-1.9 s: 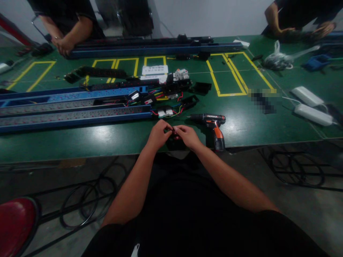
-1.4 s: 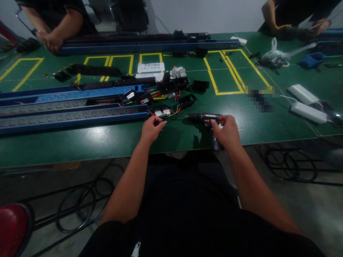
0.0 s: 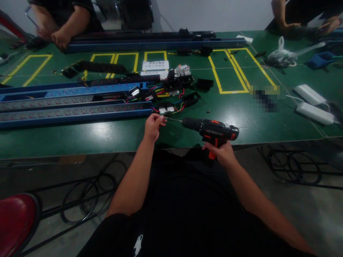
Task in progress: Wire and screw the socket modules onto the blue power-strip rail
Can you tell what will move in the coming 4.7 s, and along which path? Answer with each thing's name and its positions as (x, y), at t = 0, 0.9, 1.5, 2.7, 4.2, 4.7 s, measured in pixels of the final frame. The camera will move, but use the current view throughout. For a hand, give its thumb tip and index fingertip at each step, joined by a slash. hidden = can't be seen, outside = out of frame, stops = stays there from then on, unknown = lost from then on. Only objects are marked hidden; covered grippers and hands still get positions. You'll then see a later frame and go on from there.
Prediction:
black and orange cordless drill: (213, 133) (206, 135) (201, 137) (196, 137) (192, 135) (190, 135)
left hand: (163, 116)/(159, 118) (164, 118)/(164, 115) (167, 118)/(164, 115) (166, 120)/(164, 117) (167, 115)/(168, 115) (166, 114)/(166, 111)

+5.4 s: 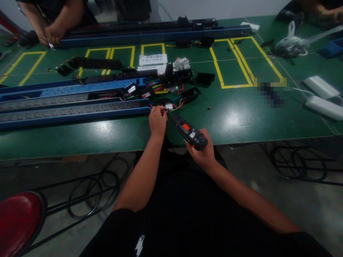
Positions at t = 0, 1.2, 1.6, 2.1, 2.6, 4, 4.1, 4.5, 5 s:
left hand: (164, 112)/(166, 109) (165, 110)/(163, 102) (165, 109)/(166, 99) (165, 109)/(165, 105) (165, 108)/(165, 106) (166, 109)/(165, 106) (166, 108)/(165, 106) (166, 107)/(164, 106) (167, 109)/(163, 102)
right hand: (189, 142)/(195, 137) (189, 138)/(195, 134) (187, 136)/(193, 131) stops

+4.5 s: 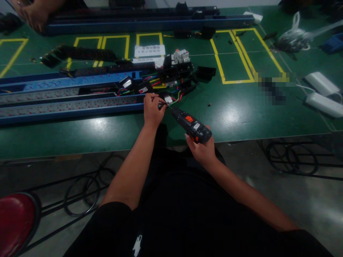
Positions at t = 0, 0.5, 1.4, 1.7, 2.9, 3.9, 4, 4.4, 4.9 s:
left hand: (165, 103)/(162, 102) (165, 105)/(162, 98) (166, 105)/(165, 95) stops
right hand: (187, 135)/(195, 129) (187, 134)/(193, 130) (187, 133)/(190, 123) (186, 133)/(189, 125) (185, 133)/(182, 131) stops

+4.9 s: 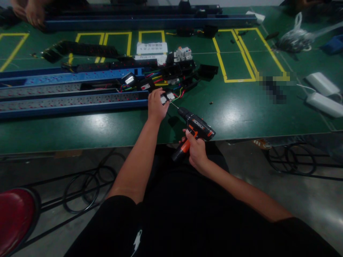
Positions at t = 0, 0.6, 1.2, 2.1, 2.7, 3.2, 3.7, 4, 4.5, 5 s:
right hand: (187, 130)/(184, 130) (183, 131)/(184, 132) (184, 131)/(183, 130) (185, 129)/(185, 127) (182, 128)/(184, 131) (182, 128)/(183, 130) (183, 127)/(184, 128) (183, 128)/(185, 129) (188, 127)/(191, 123) (188, 127)/(190, 124)

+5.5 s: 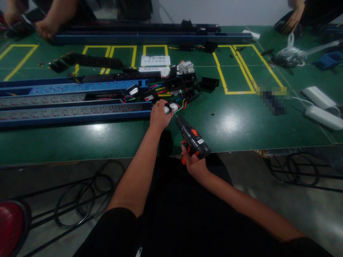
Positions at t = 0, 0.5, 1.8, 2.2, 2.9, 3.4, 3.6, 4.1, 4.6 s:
black and orange cordless drill: (193, 139) (204, 137) (199, 138) (197, 139) (196, 139) (201, 139) (210, 140) (223, 141) (218, 142)
left hand: (172, 111)/(168, 103) (172, 114)/(169, 103) (170, 114)/(168, 103) (170, 114)/(168, 103) (170, 114)/(168, 104) (171, 114)/(168, 103) (172, 116)/(169, 104) (170, 114)/(172, 101) (166, 121)/(172, 117)
right hand: (182, 146)/(183, 142) (191, 144)/(192, 137) (188, 144)/(188, 139) (186, 146)/(185, 142) (185, 145)/(185, 143) (190, 146)/(191, 138) (198, 147)/(199, 139) (212, 148)/(209, 141) (218, 152)/(222, 131)

